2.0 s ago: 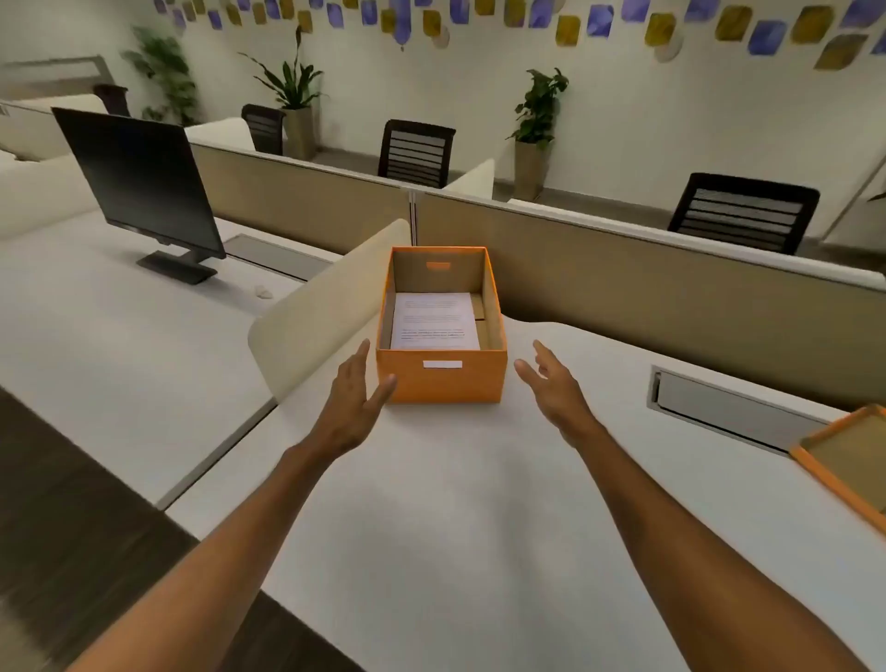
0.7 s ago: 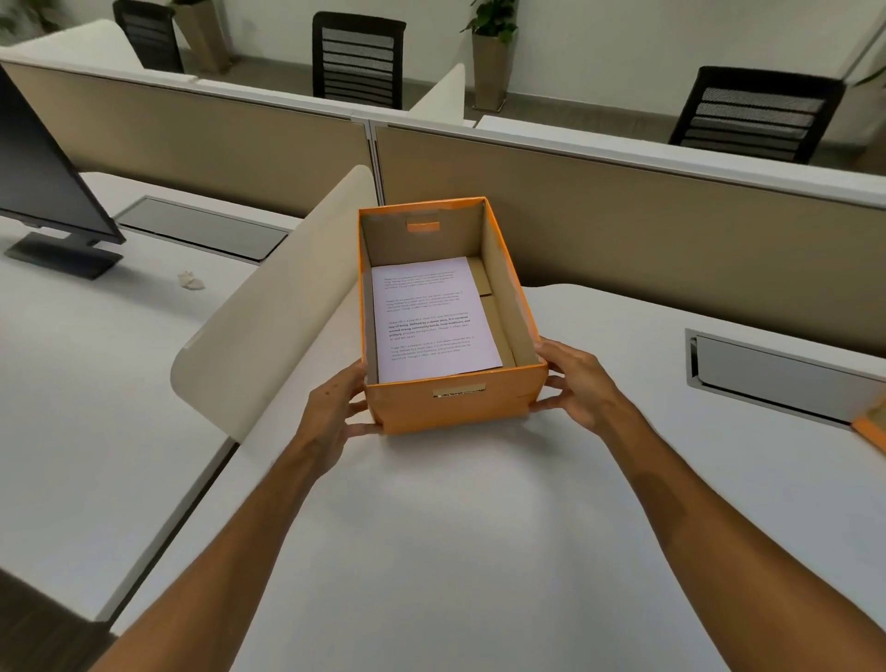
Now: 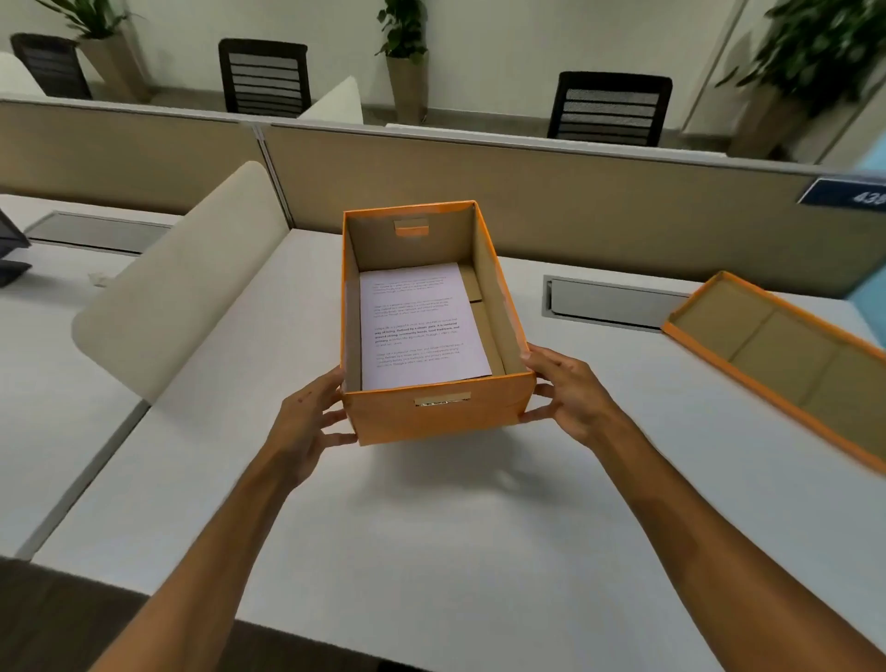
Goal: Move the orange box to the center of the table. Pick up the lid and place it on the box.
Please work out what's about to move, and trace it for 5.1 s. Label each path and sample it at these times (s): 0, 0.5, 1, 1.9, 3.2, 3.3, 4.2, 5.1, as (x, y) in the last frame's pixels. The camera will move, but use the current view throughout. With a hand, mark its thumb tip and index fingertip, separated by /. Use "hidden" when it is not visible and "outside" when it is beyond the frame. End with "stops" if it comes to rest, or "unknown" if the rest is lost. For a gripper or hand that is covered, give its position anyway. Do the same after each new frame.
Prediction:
orange cardboard box: (433, 327) (513, 378) (560, 446) (554, 449) (443, 432) stops
orange box lid: (786, 363) (786, 363) (786, 363) (786, 363) (786, 363) (786, 363) (786, 361) (823, 337)
left hand: (343, 369)/(360, 369) (424, 440)/(437, 433) (469, 546)/(484, 531) (492, 558)/(470, 512) outside/(856, 421) (857, 439)/(822, 396) (806, 405)/(804, 408) (873, 352)/(841, 350)
right hand: (522, 351)/(514, 345) (642, 466)/(629, 444) (711, 600)/(689, 569) (734, 627)/(723, 592) outside outside outside outside

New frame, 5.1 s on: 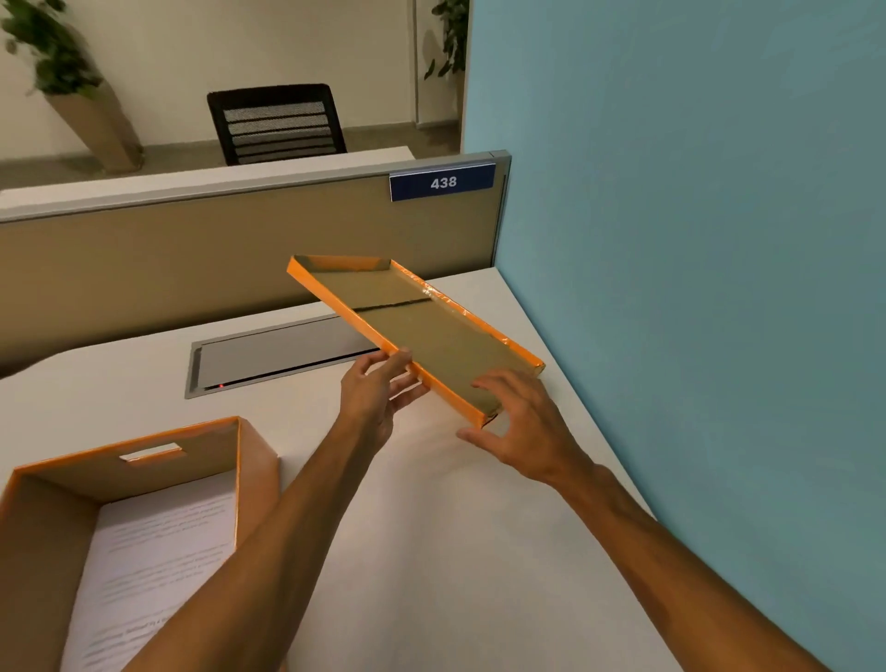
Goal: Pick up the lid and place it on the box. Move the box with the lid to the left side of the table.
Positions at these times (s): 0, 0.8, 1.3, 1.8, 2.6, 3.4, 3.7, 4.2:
orange box lid: (418, 333) (451, 305) (376, 350) (169, 460) (101, 636) (110, 635) (123, 619) (156, 602)
left hand: (409, 355)/(402, 354) (414, 446)/(367, 417) (251, 540)/(256, 524) outside outside outside outside outside
right hand: (459, 428)/(475, 384) (547, 435)/(567, 388) (501, 509)/(520, 433) (276, 657)/(315, 597) outside outside outside/(249, 641) (203, 532)/(247, 490)

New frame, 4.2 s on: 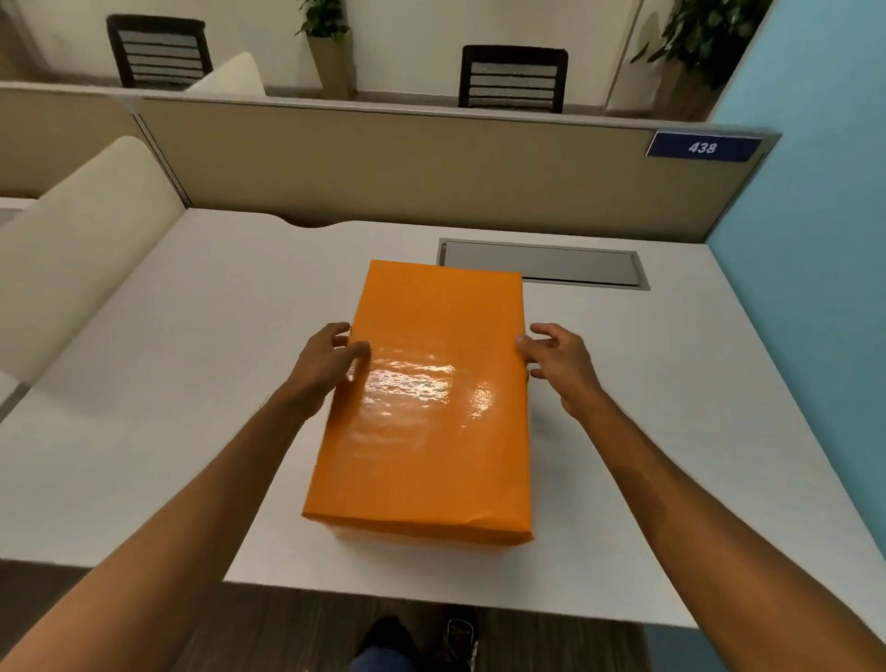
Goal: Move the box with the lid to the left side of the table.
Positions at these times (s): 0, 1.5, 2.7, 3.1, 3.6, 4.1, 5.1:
orange cardboard box: (419, 536) (419, 536) (419, 534) (403, 519) (281, 443) (177, 358) (153, 310)
orange box lid: (433, 388) (436, 392) (431, 393) (408, 372) (286, 311) (194, 250) (171, 219)
left hand: (368, 339)/(356, 325) (371, 280)/(363, 290) (346, 392)/(345, 383) (316, 374)/(319, 363) (194, 314)/(203, 308) (113, 247)/(124, 246) (101, 211)/(107, 212)
right hand: (519, 335)/(535, 326) (513, 291)/(518, 304) (510, 406)/(519, 387) (484, 382)/(497, 362) (356, 316)/(379, 303) (248, 257)/(279, 252) (219, 221)/(249, 219)

